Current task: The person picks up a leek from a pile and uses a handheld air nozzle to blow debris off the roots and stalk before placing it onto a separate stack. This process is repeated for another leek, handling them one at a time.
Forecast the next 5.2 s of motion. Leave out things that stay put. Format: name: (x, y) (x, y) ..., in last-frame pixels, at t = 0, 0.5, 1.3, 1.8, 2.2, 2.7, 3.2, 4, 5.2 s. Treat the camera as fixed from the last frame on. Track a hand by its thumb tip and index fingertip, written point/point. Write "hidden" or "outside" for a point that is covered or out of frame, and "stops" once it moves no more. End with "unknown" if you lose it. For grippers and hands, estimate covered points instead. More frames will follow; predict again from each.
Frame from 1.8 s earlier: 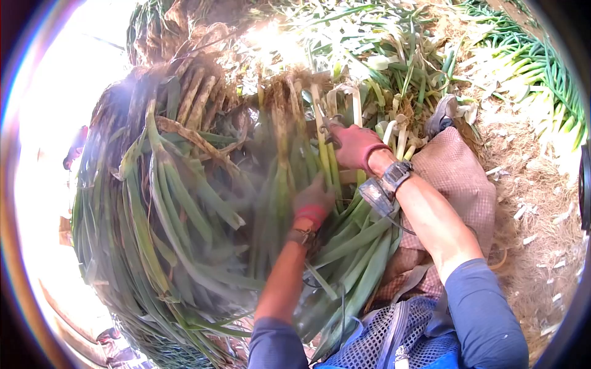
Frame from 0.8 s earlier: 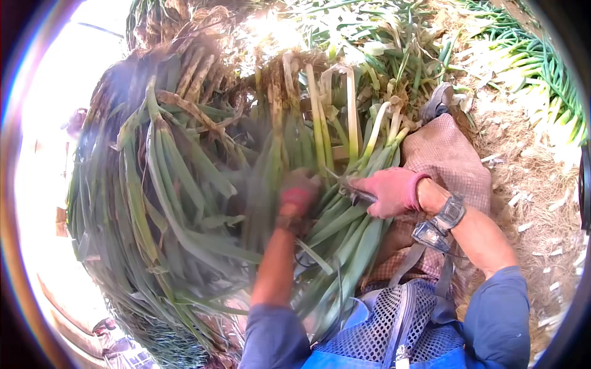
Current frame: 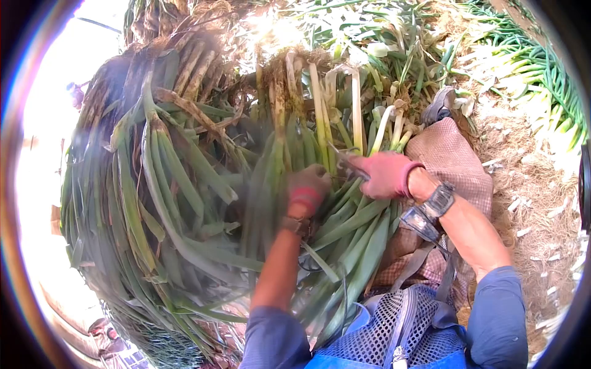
handheld air nozzle: (349, 163) (347, 148) (330, 100) (364, 174) (354, 153) (332, 98) (367, 162) (352, 171) (304, 126)
pair of slim leeks: (323, 138) (325, 131) (324, 120) (329, 124) (327, 125) (325, 115) (334, 123) (358, 124) (358, 124)
left hand: (327, 170)/(320, 168) (329, 170)/(317, 160) (333, 153)/(319, 145) (341, 165)/(316, 145) (342, 165)/(316, 145) (342, 154)/(316, 143) (345, 154)/(324, 158) (283, 161)/(269, 153) (296, 157)/(281, 153)
right hand: (369, 184)/(356, 156) (362, 165)/(353, 144) (345, 120)/(334, 100) (386, 185)/(366, 160) (371, 169)/(358, 144) (346, 116)/(339, 97) (390, 179)/(373, 153) (365, 204)/(357, 163) (318, 146)/(310, 123)

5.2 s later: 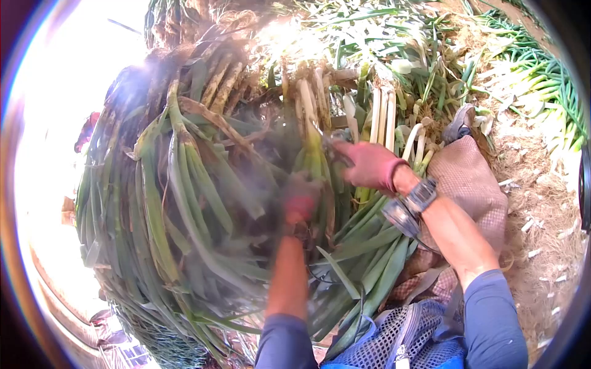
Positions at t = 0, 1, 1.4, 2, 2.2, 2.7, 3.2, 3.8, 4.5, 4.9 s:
handheld air nozzle: (334, 148) (351, 206) (338, 155) (345, 152) (365, 194) (394, 193) (385, 190) (392, 186) (339, 202) (329, 166)
leek with long white stalk: (314, 152) (316, 157) (316, 155) (321, 155) (324, 158) (349, 157) (347, 167) (384, 160) (359, 159) (359, 159)
left hand: (323, 176)/(308, 170) (313, 172)/(305, 173) (315, 173)/(308, 170) (323, 185)/(314, 180) (324, 184)/(317, 185) (299, 99)/(323, 99) (347, 195)/(335, 190) (375, 205)/(364, 186) (305, 173)/(299, 168) (302, 171)/(295, 164)
right hand: (348, 168)/(339, 144) (369, 230)/(356, 198) (355, 178)/(347, 152) (364, 176)/(353, 153) (387, 216)/(373, 187) (405, 225)/(399, 190) (396, 221)/(389, 183) (402, 213)/(399, 174) (357, 221)/(348, 188) (336, 193)/(332, 168)

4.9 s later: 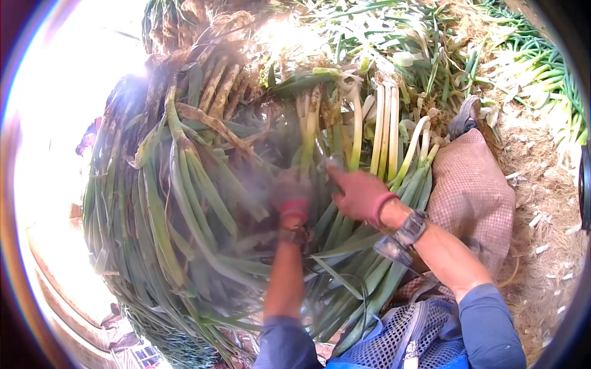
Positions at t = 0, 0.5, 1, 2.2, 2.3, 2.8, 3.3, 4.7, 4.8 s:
handheld air nozzle: (331, 166) (333, 112) (362, 185) (364, 181) (367, 172) (375, 180) (352, 176) (356, 171) (359, 181)
thick leek: (307, 148) (310, 140) (327, 160) (369, 161) (368, 155) (350, 150) stops
thin leek: hidden hidden hidden hidden hidden hidden (307, 148) (311, 160) (316, 148)
left hand: (305, 171)/(297, 165) (319, 166)/(302, 158) (335, 187)/(317, 187) (354, 201)/(346, 204) (345, 192)/(340, 196) (307, 152)/(301, 149) (312, 163)/(310, 158) (316, 187)/(313, 183) (316, 184)/(317, 180)
right hand: (338, 194)/(333, 168) (344, 129)/(340, 112) (380, 204)/(369, 173) (379, 199)/(371, 167) (376, 197)/(370, 165) (385, 212)/(380, 177) (371, 203)/(359, 170) (370, 198)/(356, 164) (372, 205)/(356, 167)

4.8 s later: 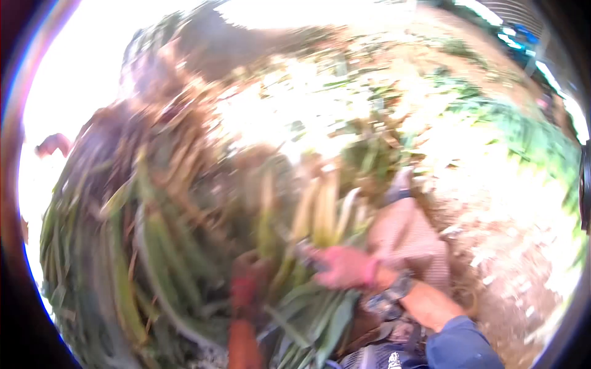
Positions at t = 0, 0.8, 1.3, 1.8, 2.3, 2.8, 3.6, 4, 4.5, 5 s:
handheld air nozzle: (306, 255) (305, 262) (296, 235) (295, 259) (291, 260) (284, 202) (304, 228) (296, 227) (312, 246) (301, 241)
thin leek: (267, 226) (269, 220) (271, 217) (270, 225) (266, 226) (268, 225) (278, 245) (284, 244) (300, 239) (287, 225)
left hand: (268, 257)/(267, 253) (278, 244)/(279, 244) (268, 245)/(266, 243) (270, 248)/(268, 243) (268, 248)/(266, 243) (268, 249)/(265, 245) (281, 280)/(277, 274) (285, 278)/(279, 272) (301, 266)/(298, 255) (281, 237)/(276, 240)
right hand: (318, 273)/(303, 243) (321, 279)/(301, 253) (304, 250)/(294, 229) (311, 274)/(296, 250) (307, 272)/(295, 247) (291, 217)/(289, 196) (310, 250)/(304, 223) (306, 243)/(299, 219) (324, 261)/(316, 235) (318, 256)/(306, 233)

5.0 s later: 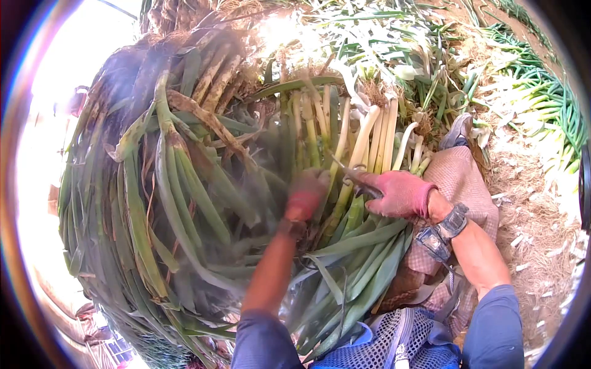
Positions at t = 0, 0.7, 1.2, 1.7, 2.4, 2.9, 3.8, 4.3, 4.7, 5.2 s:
handheld air nozzle: (356, 179) (367, 185) (361, 183) (340, 127) (355, 136) (350, 151) (367, 152) (361, 191) (350, 198) (342, 139)
slender leek: (324, 134) (324, 128) (326, 131) (327, 134) (335, 135) (337, 158) (357, 165) (347, 172) (344, 170) (344, 166)
left hand: (331, 171)/(324, 173) (328, 148)/(329, 158) (241, 71)/(249, 71) (334, 158)/(321, 148) (348, 163)/(334, 159) (345, 197)/(335, 190) (348, 198)/(342, 190) (349, 201)/(340, 190) (342, 196)/(339, 191) (336, 186)/(330, 180)
right hand: (375, 200)/(362, 170) (385, 206)/(370, 173) (380, 203)/(367, 175) (355, 148)/(345, 126) (365, 159)/(358, 134) (364, 173)/(355, 145) (371, 176)/(370, 146) (369, 218)/(358, 186) (364, 212)/(355, 185) (354, 157)/(349, 136)

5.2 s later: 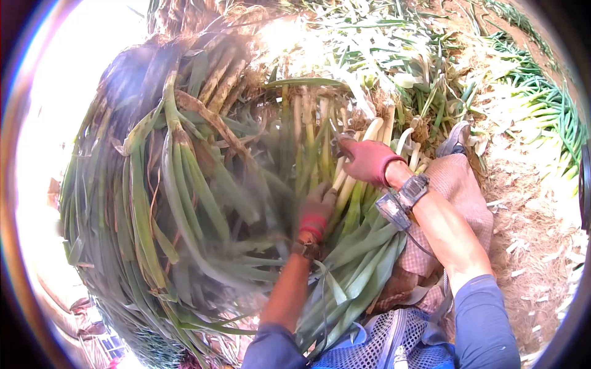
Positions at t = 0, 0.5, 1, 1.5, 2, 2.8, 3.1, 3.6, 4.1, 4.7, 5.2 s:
handheld air nozzle: (340, 143) (347, 134) (370, 180) (361, 184) (339, 179) (337, 170) (330, 150) (346, 200) (361, 221) (345, 188) (348, 179)
slender leek: (340, 168) (340, 149) (350, 143) (345, 131) stops
pale-stalked leek: hidden hidden hidden (314, 151) (313, 154) (315, 169) (315, 169) (306, 165) (309, 169) (310, 175) (322, 177)
left hand: (333, 188)/(328, 183) (336, 172)/(323, 166) (341, 171)/(339, 169) (318, 170)/(308, 160) (315, 176)/(304, 165) (322, 188)/(312, 183) (324, 199)/(319, 192) (308, 195)/(310, 190) (318, 191)/(309, 176) (315, 194)/(311, 184) (330, 207)/(321, 193)
right hand: (351, 161)/(346, 140) (356, 154)/(350, 135) (376, 205)/(371, 172) (369, 212)/(363, 179) (353, 203)/(344, 178) (350, 195)/(342, 170) (342, 171)/(334, 147) (367, 223)/(353, 193) (379, 251)/(368, 213) (357, 216)/(347, 181) (356, 204)/(351, 170)

